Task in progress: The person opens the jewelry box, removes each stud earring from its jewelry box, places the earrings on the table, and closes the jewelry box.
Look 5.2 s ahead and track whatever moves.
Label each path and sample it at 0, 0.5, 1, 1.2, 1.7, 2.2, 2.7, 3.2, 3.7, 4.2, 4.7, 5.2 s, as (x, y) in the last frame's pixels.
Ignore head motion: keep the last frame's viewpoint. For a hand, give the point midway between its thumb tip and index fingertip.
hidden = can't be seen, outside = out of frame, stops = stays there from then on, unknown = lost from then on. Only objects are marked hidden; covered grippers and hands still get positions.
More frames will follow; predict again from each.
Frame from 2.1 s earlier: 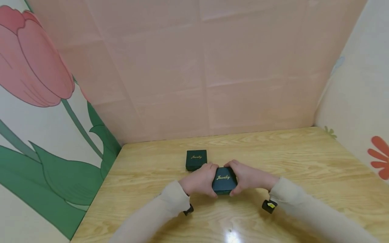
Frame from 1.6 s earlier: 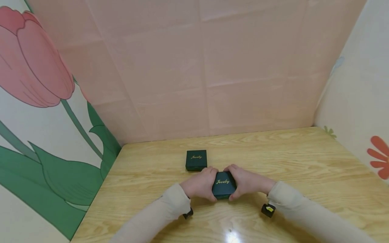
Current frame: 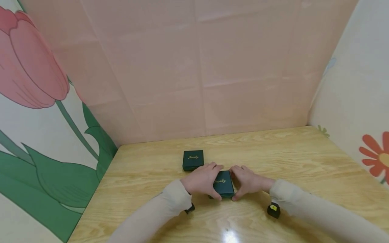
dark green jewelry box lid with gold lettering: (223, 182) (224, 183) (224, 183) (225, 183) (225, 183) (225, 183) (224, 182) (221, 173) (192, 140) (169, 152) (169, 160) (169, 161)
left hand: (230, 183) (232, 185) (232, 185) (232, 185) (232, 185) (232, 185) (232, 184) (230, 173) (201, 139) (177, 150) (176, 159) (177, 160)

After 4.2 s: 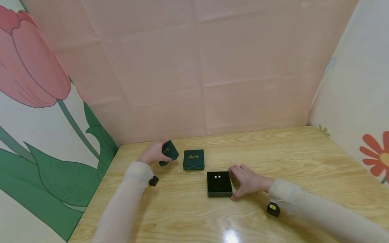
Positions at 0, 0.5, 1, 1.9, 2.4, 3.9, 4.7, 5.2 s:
dark green jewelry box lid with gold lettering: (170, 151) (169, 159) (170, 160) (166, 161) stops
left hand: (177, 150) (177, 158) (177, 160) (188, 128) (219, 159) (223, 178) stops

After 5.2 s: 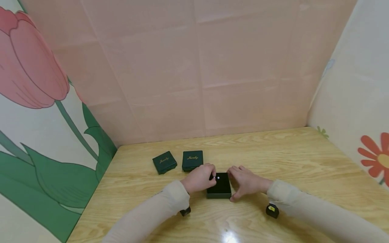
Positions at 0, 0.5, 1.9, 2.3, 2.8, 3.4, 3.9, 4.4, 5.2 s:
pearl stud earring: (215, 178) (215, 177) (189, 172) (188, 181) (187, 182) (186, 182) (186, 183) (187, 183) hidden
left hand: (222, 179) (221, 179) (197, 171) (195, 181) (193, 183) (192, 184) (193, 184) (203, 169) (227, 175)

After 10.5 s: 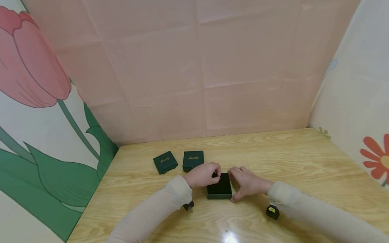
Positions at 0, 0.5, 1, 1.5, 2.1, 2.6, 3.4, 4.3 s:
pearl stud earring: (219, 178) (208, 165) (189, 164) (186, 177) (185, 181) stops
left hand: (227, 178) (216, 165) (197, 164) (193, 176) (194, 181) (193, 182) (190, 172) (180, 160)

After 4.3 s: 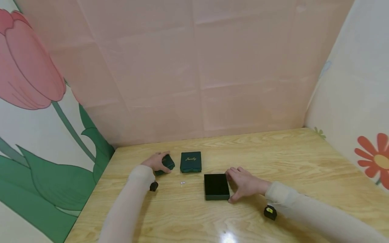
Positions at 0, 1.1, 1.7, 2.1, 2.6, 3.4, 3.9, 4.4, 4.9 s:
dark green jewelry box lid with gold lettering: (167, 163) (218, 166) (222, 183) (222, 184) (222, 186) (219, 185) (221, 181) (223, 159) (225, 160)
dark green jewelry box base with black insert: (216, 187) (216, 187) (216, 187) (216, 187) (216, 187) (220, 196) (221, 193) (224, 168) (225, 169)
left hand: (178, 161) (228, 164) (231, 184) (232, 186) (232, 188) (224, 188) (225, 182) (227, 161) (230, 162)
right hand: (234, 189) (234, 188) (234, 188) (234, 188) (234, 190) (233, 188) (233, 182) (234, 160) unknown

